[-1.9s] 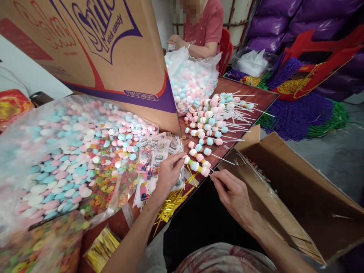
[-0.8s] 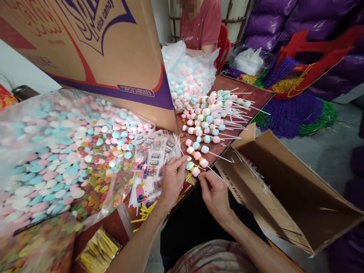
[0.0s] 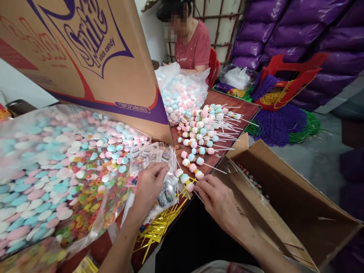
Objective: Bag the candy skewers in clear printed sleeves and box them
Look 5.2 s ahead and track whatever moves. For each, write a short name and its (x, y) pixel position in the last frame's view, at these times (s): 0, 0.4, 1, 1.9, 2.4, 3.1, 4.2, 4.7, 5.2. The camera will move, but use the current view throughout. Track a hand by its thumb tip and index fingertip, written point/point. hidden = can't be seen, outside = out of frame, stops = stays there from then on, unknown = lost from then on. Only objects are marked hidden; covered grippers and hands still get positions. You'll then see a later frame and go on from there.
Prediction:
blue and pink candy skewer: hidden (198, 145) (185, 162) (184, 168) (184, 169) (179, 175) (184, 171) (183, 168) (188, 170)
left hand: (168, 167)/(171, 168) (154, 164)/(158, 163) (132, 143)/(134, 140) (169, 159)/(170, 153) (172, 161)/(174, 156) (172, 160)/(171, 157) (178, 164)/(180, 158) (176, 162)/(175, 153) (180, 162)/(179, 156)
right hand: (199, 183)/(198, 189) (204, 146)/(202, 148) (203, 172)/(201, 175) (201, 180)/(197, 185) (199, 180)/(196, 187) (191, 186)/(187, 194) (191, 181)/(190, 189) (193, 178)/(189, 184) (202, 177)/(197, 181)

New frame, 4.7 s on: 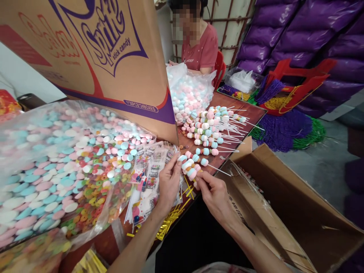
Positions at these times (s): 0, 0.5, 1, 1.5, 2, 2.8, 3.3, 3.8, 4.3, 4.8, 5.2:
blue and pink candy skewer: (187, 167) (192, 169) (202, 154) (206, 151) (193, 157) (188, 165) (183, 169) (182, 170) (190, 167) (197, 154) (197, 154)
left hand: (181, 161)/(180, 152) (184, 161)/(184, 155) (145, 178)/(146, 181) (148, 151)/(152, 149) (134, 156)/(139, 151) (175, 159)/(177, 152) (177, 162)/(178, 156) (177, 165)/(178, 159) (177, 165)/(179, 159) (122, 180)/(122, 194) (139, 174)/(136, 171)
right hand: (197, 177)/(193, 184) (206, 177)/(201, 181) (214, 157)/(211, 159) (222, 151)/(222, 152) (209, 166)/(207, 167) (203, 176)/(198, 177) (196, 182)/(191, 185) (193, 180)/(188, 186) (207, 177)/(202, 177) (213, 167)/(211, 162) (182, 203)/(176, 202)

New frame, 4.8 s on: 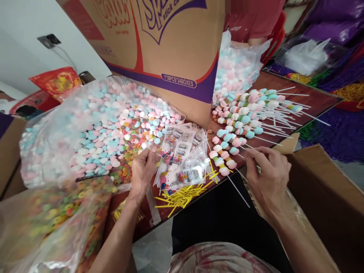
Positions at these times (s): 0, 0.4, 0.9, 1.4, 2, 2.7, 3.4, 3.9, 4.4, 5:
blue and pink candy skewer: (229, 138) (228, 138) (228, 138) (228, 138) (228, 138) (229, 136) (233, 134) (221, 136) (221, 135) (227, 138)
clear printed sleeve: (188, 175) (188, 175) (181, 175) (195, 164) (194, 162) (189, 150) (188, 149) (191, 153) (189, 153) (195, 154)
left hand: (154, 149)/(153, 161) (166, 148)/(164, 145) (167, 147)/(165, 150) (200, 156)/(198, 156) (200, 161)/(197, 162) (189, 142)/(191, 147) (188, 142)/(191, 146) (184, 146)/(190, 153) (185, 147)/(191, 155) (197, 148)/(196, 154)
right hand: (245, 155)/(243, 149) (207, 181)/(201, 179) (190, 172)/(186, 169) (202, 169)/(206, 178) (214, 164)/(221, 182) (247, 146)/(245, 146) (230, 158)/(225, 160) (218, 156)/(214, 162) (214, 157)/(211, 155) (215, 156)/(221, 168)

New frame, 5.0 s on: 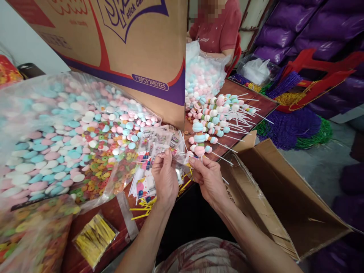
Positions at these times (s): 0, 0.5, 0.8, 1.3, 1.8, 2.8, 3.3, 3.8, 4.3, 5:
blue and pink candy skewer: (199, 139) (206, 143) (202, 157) (198, 162) (196, 160) (186, 162) (186, 159) (185, 158) (182, 159) (183, 160)
clear printed sleeve: (172, 157) (167, 151) (170, 149) (171, 150) (173, 153) (176, 154) stops
left hand: (172, 150)/(172, 157) (163, 146)/(164, 152) (166, 145)/(165, 152) (167, 143)/(168, 151) (168, 146)/(171, 153) (178, 147)/(180, 150) (187, 149)/(188, 152) (183, 148)/(189, 151) (185, 150)/(190, 153) (189, 152)/(191, 154)
right hand: (190, 157)/(196, 168) (208, 162)/(203, 163) (216, 174)/(208, 171) (217, 174)/(211, 173) (212, 174)/(206, 174) (200, 172)/(201, 181) (195, 170)/(198, 179) (197, 176)/(191, 157) (194, 176)/(184, 160) (192, 173)/(185, 161)

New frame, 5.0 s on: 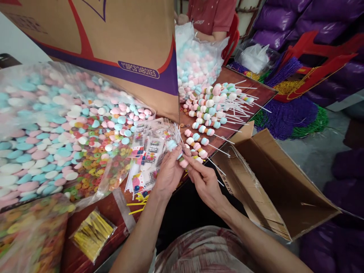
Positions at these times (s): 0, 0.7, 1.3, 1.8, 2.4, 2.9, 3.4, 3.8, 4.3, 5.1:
left hand: (183, 145)/(186, 147) (182, 145)/(186, 148) (176, 141)/(186, 143) (170, 136)/(175, 143) (181, 138)/(180, 141) (178, 140)/(180, 148) (173, 141)/(176, 146) (167, 143)/(172, 147) (178, 157)/(179, 152) (180, 162)/(181, 165)
right hand: (188, 167)/(180, 155) (185, 163)/(179, 151) (187, 162)/(182, 149) (191, 170)/(178, 158) (192, 168)/(177, 155) (189, 172)/(182, 163) (193, 170)/(186, 165) (195, 168)/(188, 165) (195, 167)/(188, 164) (192, 167)/(185, 161)

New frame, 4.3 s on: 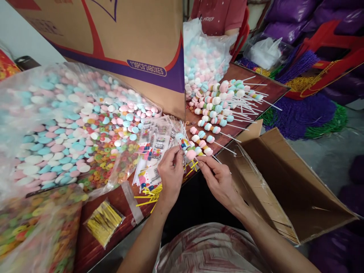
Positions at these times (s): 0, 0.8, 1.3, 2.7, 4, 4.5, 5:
blue and pink candy skewer: (185, 146) (182, 147) (179, 151) (179, 146) (177, 141) (187, 139) (188, 142)
clear printed sleeve: (180, 139) (176, 141) (172, 145) (175, 140) (173, 137) (180, 130) (182, 135)
left hand: (183, 153)/(184, 148) (185, 158)/(186, 160) (175, 137)/(181, 144) (189, 142)/(186, 147) (186, 141)/(189, 144) (188, 150)/(188, 146) (190, 152)/(192, 148)
right hand: (200, 163)/(193, 160) (197, 163)/(190, 157) (194, 166)/(188, 161) (190, 164)/(182, 155) (190, 155)/(193, 149) (195, 152)/(193, 159) (194, 154)/(197, 164)

